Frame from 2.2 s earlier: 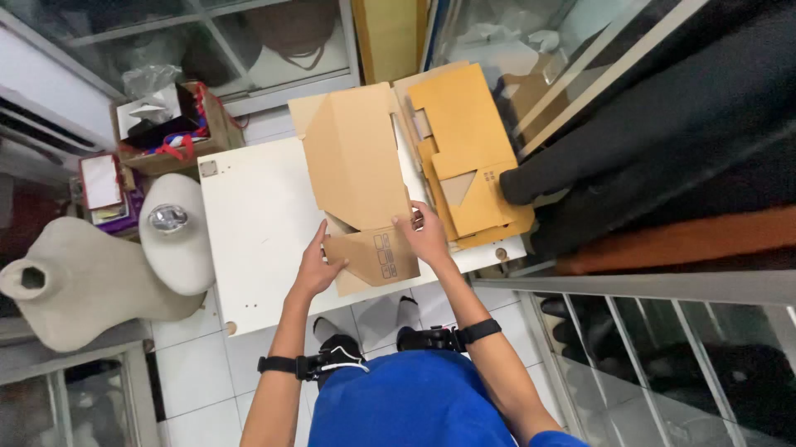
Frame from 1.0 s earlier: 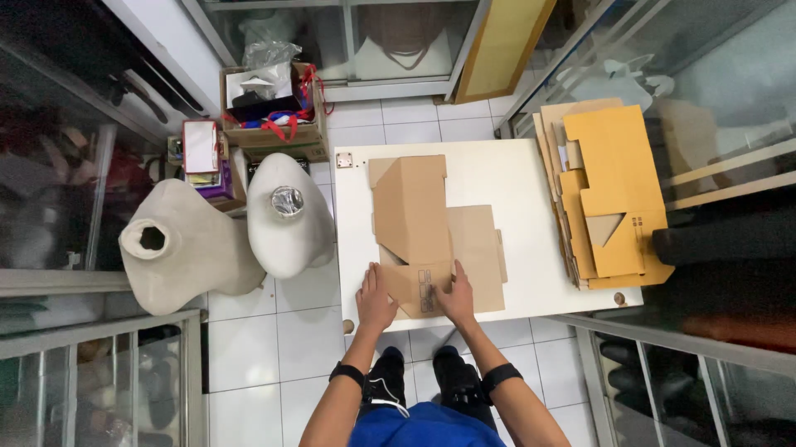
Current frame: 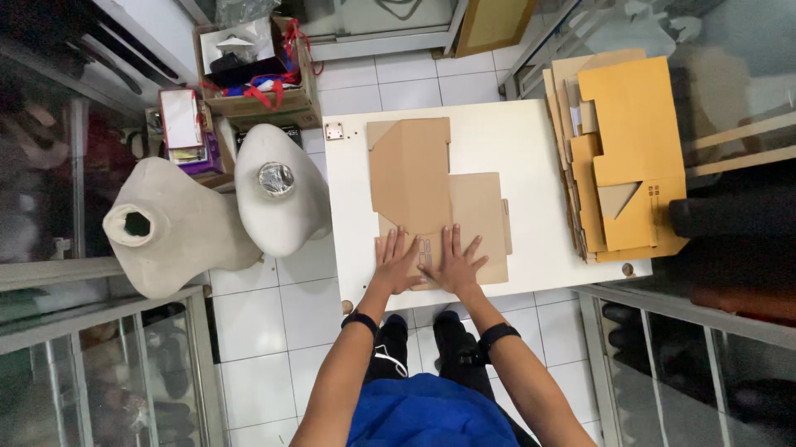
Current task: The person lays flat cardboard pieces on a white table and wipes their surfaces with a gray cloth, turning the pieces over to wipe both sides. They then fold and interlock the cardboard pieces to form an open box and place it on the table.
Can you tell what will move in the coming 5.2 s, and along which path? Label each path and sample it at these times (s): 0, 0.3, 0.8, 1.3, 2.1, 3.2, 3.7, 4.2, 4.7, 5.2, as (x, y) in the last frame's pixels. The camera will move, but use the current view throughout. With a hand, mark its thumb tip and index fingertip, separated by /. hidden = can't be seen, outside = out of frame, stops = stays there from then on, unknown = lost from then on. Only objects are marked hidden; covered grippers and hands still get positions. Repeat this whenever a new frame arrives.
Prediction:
flat brown cardboard box blank: (432, 206) (432, 206) (432, 206) (426, 203) (497, 227) stops
left hand: (425, 282)/(416, 237) (425, 278)/(415, 228) (417, 280)/(403, 218) (414, 284)/(399, 221) (372, 268)/(333, 228) outside outside outside outside outside
right hand: (418, 267)/(446, 227) (427, 256)/(453, 218) (431, 196)/(449, 179) (436, 188)/(449, 166) (420, 234)/(427, 198) outside outside outside outside outside

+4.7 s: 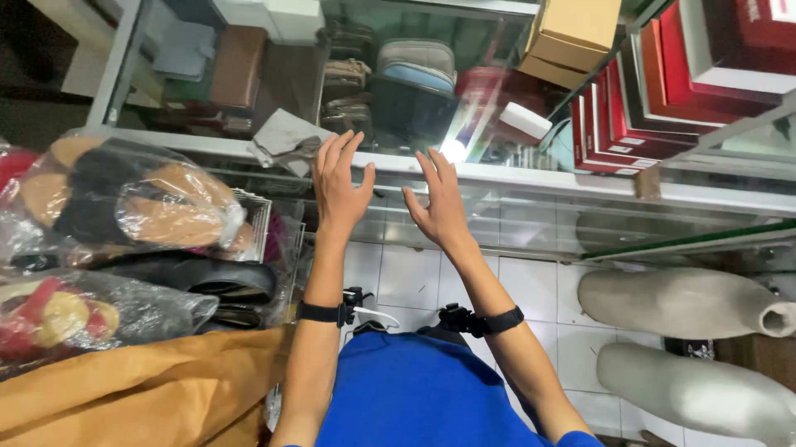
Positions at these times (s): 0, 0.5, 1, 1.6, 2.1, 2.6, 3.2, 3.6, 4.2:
gray cloth: (291, 140) (346, 159) (451, 181) (757, 351) outside outside outside outside outside
left hand: (370, 167)/(360, 135) (371, 193)/(349, 156) (440, 198)/(439, 172) (678, 296)/(663, 281) outside outside outside outside outside
right hand: (405, 191)/(419, 154) (382, 186)/(385, 157) (469, 190)/(473, 180) (685, 313)/(704, 298) outside outside outside outside outside

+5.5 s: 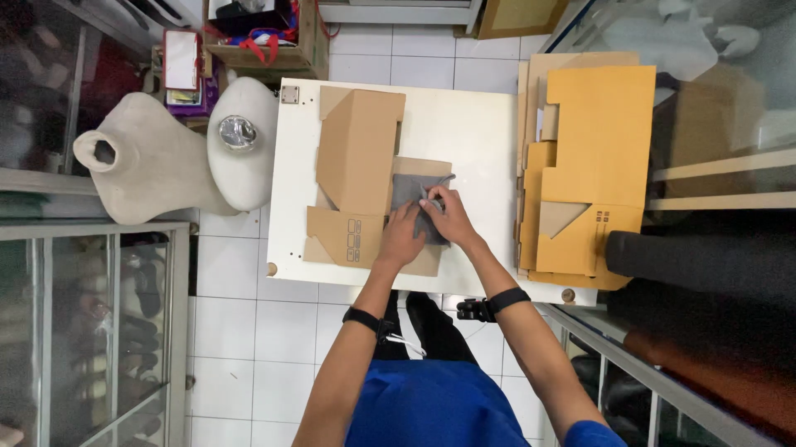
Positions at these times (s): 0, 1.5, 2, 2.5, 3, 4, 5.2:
gray cloth: (419, 204) (430, 205) (424, 203) (433, 207) (442, 203) (438, 204) (446, 211)
left hand: (423, 232)/(416, 203) (400, 203)/(400, 170) (416, 223)/(409, 193) (418, 217)/(419, 176) (436, 216)/(432, 183) (415, 195)/(415, 169) (430, 228)/(422, 209)
right hand: (422, 202)/(430, 201) (447, 182)/(454, 170) (426, 206)/(429, 179) (435, 209)/(442, 179) (443, 209)/(451, 179) (433, 224)/(459, 176) (466, 220)/(460, 190)

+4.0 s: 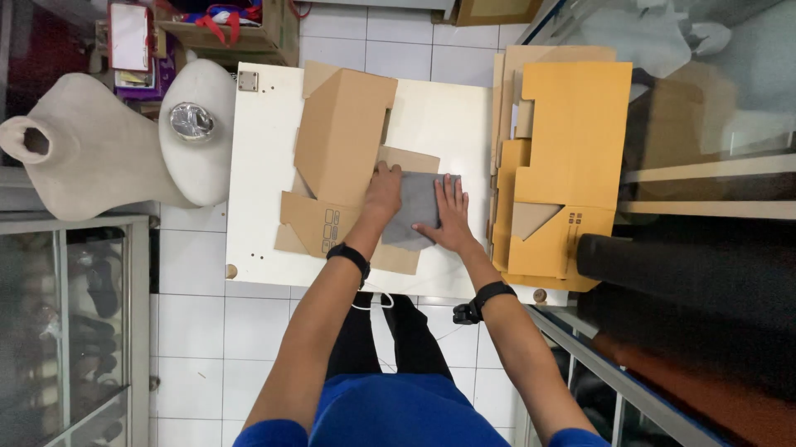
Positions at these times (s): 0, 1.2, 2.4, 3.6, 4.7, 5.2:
gray cloth: (417, 207) (425, 215) (421, 208) (436, 204) (455, 202) (422, 219)
left hand: (393, 197)/(393, 170) (408, 232)/(400, 212) (398, 208)/(388, 206) (417, 208)/(389, 185) (449, 216)/(443, 185) (418, 230)/(415, 195)
right hand: (412, 228)/(438, 179) (445, 225)/(439, 193) (435, 208)/(444, 211) (416, 235)/(421, 206) (458, 211)/(469, 202) (427, 227)/(422, 213)

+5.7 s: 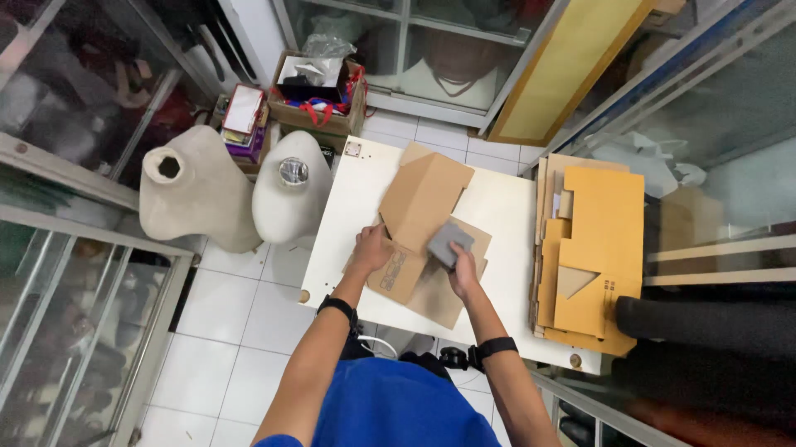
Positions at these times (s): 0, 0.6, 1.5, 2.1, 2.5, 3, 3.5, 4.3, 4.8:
flat brown cardboard box blank: (423, 236) (420, 229) (420, 219) (416, 213) (420, 204) (417, 201) (424, 215) stops
gray cloth: (449, 245) (447, 249) (464, 206) (454, 219) (415, 211) (417, 204) (430, 152) (426, 214) (425, 177)
left hand: (394, 250)/(383, 222) (392, 263)/(375, 230) (376, 272)/(374, 228) (404, 243)/(393, 198) (403, 243)/(399, 196) (407, 236)/(393, 189) (407, 229)/(391, 188) (396, 220)/(383, 188) (397, 229)/(382, 194)
right hand: (454, 241)/(449, 237) (453, 249)/(435, 244) (470, 206)/(456, 200) (450, 221)/(453, 216) (404, 226)/(419, 198) (404, 216)/(418, 192) (415, 161)/(431, 139) (409, 225)/(420, 202) (412, 186)/(424, 163)

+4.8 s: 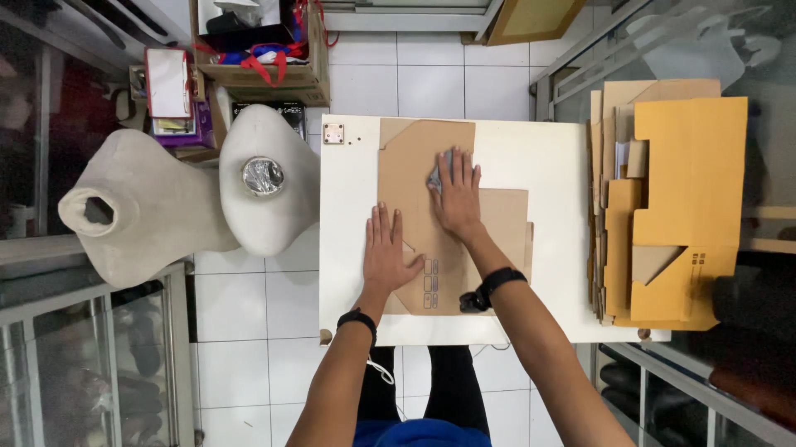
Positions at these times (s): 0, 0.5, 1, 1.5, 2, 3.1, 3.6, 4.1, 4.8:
gray cloth: (446, 173) (435, 183) (414, 180) (406, 198) (443, 274) (433, 254) (403, 227) (432, 257) (465, 273)
left hand: (423, 255)/(394, 210) (408, 240)/(389, 209) (398, 239)/(387, 210) (421, 249)/(379, 208) (421, 275)/(387, 242) (421, 311)/(389, 241) (419, 313)/(385, 240) (424, 309)/(390, 239) (430, 304)/(421, 231)
right hand: (430, 187)/(441, 152) (421, 196)/(432, 163) (407, 192)/(410, 160) (399, 212)/(397, 178) (433, 293)/(438, 260) (429, 283)/(423, 255) (398, 249)/(388, 228) (422, 283)/(420, 259) (452, 291)/(462, 268)

